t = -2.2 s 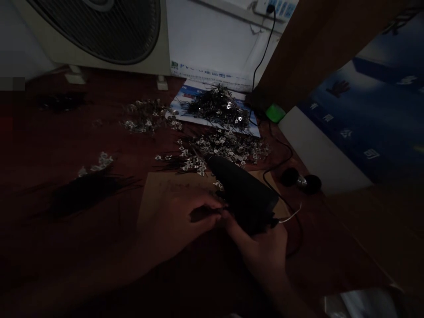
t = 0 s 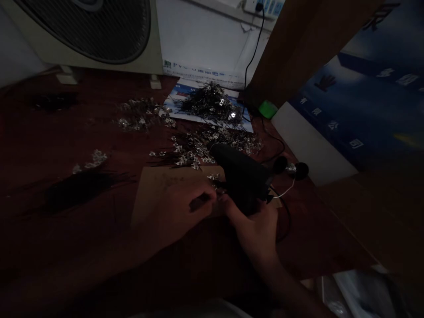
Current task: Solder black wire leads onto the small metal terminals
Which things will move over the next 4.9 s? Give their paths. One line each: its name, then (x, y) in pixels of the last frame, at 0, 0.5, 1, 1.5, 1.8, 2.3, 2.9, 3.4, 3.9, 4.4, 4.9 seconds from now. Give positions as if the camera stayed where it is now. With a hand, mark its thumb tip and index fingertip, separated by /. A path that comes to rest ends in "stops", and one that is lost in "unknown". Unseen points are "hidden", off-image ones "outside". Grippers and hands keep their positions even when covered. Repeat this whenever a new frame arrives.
small metal terminal piece: (219, 193) (221, 196) (220, 194) (219, 196) (218, 198) (220, 201) (218, 198) (220, 200) (219, 203) stops
left hand: (211, 199)/(215, 202) (221, 200)/(221, 199) (217, 199)/(214, 201) (214, 197)/(211, 203) (218, 196)/(212, 203) (220, 201)/(213, 198) (220, 194)/(213, 207) (217, 208)/(216, 213) (213, 204)/(214, 211) (211, 203)/(212, 211) (214, 207)/(211, 208)
right hand: (224, 194)/(224, 188) (223, 196)/(222, 189) (222, 192)/(224, 186) (224, 195)/(223, 190) (224, 198)/(226, 204) (220, 199)/(221, 192) (219, 200)/(220, 192) (218, 203)/(222, 202) (219, 205)/(223, 200) (222, 205)/(225, 198) (219, 208)/(223, 193)

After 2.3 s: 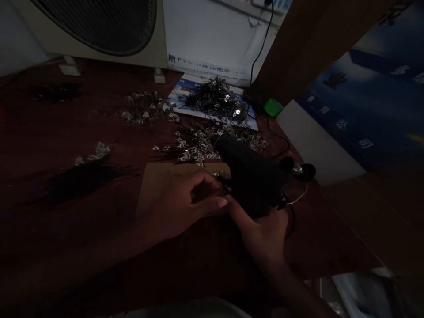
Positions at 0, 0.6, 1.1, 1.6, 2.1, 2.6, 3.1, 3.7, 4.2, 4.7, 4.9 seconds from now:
black soldering gun: (254, 177) (254, 177) (252, 177) (252, 177) (254, 177) (256, 179) (258, 182) (254, 181) (294, 176) (266, 182) (269, 183)
small metal terminal piece: (225, 196) (223, 194) (225, 196) (224, 199) (225, 202) (225, 201) (226, 200) (227, 197) (227, 206) (227, 217) (223, 213)
left hand: (226, 196)/(218, 193) (226, 190)/(217, 203) (222, 203)/(221, 209) (218, 200)/(219, 206) (216, 199)/(217, 207) (220, 202)/(216, 203) (219, 203)/(216, 203) (217, 199)/(218, 208) (206, 190)/(209, 194) (211, 210)/(222, 218) (212, 205)/(222, 215)
right hand: (225, 194)/(226, 188) (224, 196)/(225, 188) (224, 198)/(227, 197) (224, 201)/(228, 196) (227, 200)/(231, 193) (224, 204)/(230, 188) (226, 205)/(233, 194) (228, 204)/(233, 190) (251, 188)/(250, 185) (232, 200)/(236, 194) (227, 204)/(235, 203)

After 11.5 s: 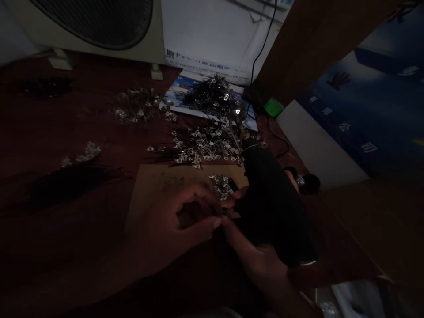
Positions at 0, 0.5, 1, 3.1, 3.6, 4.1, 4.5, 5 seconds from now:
black soldering gun: (276, 203) hidden hidden (276, 197) (273, 196) (271, 190) (271, 194) (273, 192)
left hand: (223, 220)/(214, 213) (216, 219)/(201, 221) (221, 221)/(205, 225) (215, 216)/(215, 230) (216, 204)/(211, 220) (223, 221)/(222, 201) (223, 211)/(210, 213) (223, 214)/(220, 205)

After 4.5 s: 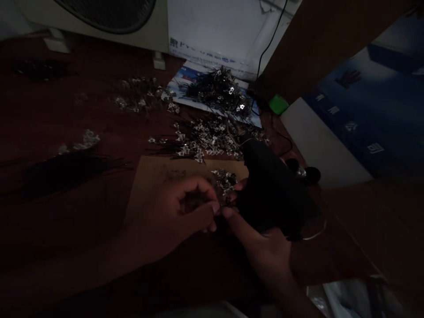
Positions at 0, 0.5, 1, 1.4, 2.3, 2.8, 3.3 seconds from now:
black soldering gun: (277, 189) (279, 188) (281, 194) (289, 195) (279, 192) (280, 194) (285, 186)
small metal terminal piece: (223, 205) (229, 201) (225, 203) (234, 203) (226, 203) (223, 205) hidden
left hand: (226, 204)/(212, 207) (226, 208)/(222, 199) (232, 205)/(218, 206) (224, 198)/(212, 205) (221, 201)/(218, 201) (215, 204)/(221, 198) (202, 187)/(205, 186)
right hand: (223, 204)/(235, 201) (225, 204)/(239, 193) (223, 204)/(237, 195) (227, 202)/(239, 193) (223, 203)/(237, 192) (223, 206)/(239, 190) (236, 194)/(246, 185)

